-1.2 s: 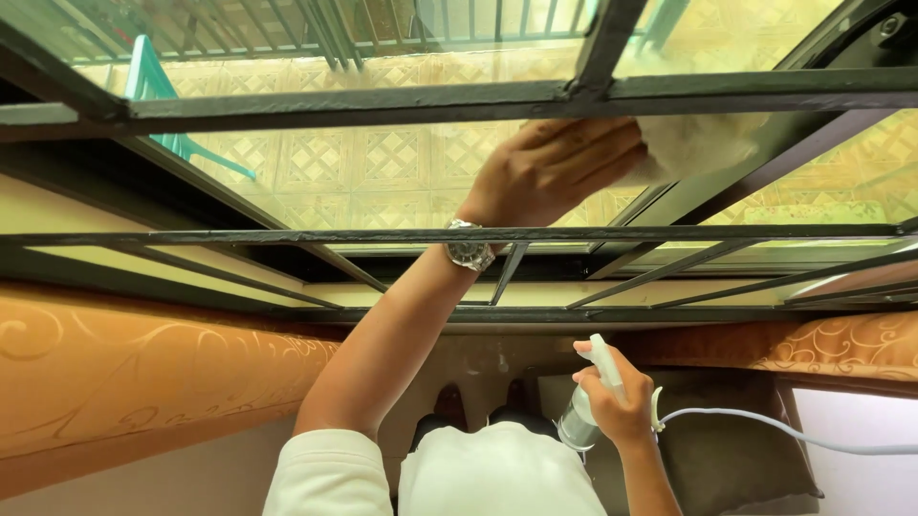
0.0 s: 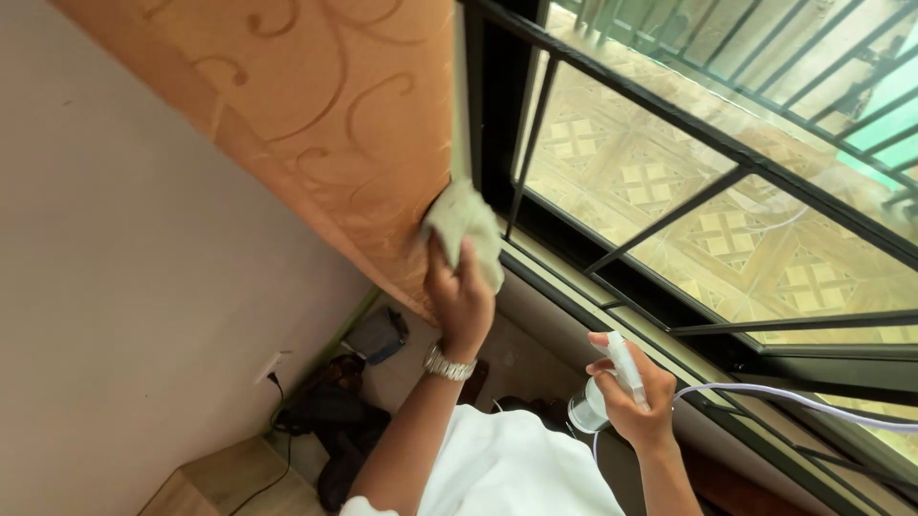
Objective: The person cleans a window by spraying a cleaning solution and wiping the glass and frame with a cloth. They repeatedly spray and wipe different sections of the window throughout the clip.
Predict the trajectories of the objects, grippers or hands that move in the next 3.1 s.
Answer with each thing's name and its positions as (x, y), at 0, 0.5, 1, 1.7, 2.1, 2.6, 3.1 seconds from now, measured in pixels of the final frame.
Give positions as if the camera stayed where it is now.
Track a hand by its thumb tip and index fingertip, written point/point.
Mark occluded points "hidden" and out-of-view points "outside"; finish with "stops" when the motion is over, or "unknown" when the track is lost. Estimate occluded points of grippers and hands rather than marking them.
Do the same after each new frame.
pale green cleaning cloth: (465, 229) (551, 120) (531, 187) (517, 223) (523, 154) (420, 198) (430, 255)
clear spray bottle with white trigger: (602, 393) (603, 403) (609, 397) (624, 418) (616, 412) (573, 393) (552, 377)
orange curtain with swirl pattern: (330, 115) (330, 115) (330, 115) (330, 115) (330, 115) (260, 115) (259, 109)
left hand: (464, 242)/(453, 219) (553, 132)/(550, 89) (535, 197)/(530, 191) (521, 234)/(515, 218) (518, 172)/(523, 162) (412, 199)/(405, 183) (436, 248)/(408, 239)
right hand: (604, 370)/(593, 343) (608, 379)/(595, 347) (608, 369)/(602, 339) (631, 393)/(624, 360) (620, 389)/(612, 354) (562, 367)/(553, 340) (538, 346)/(532, 328)

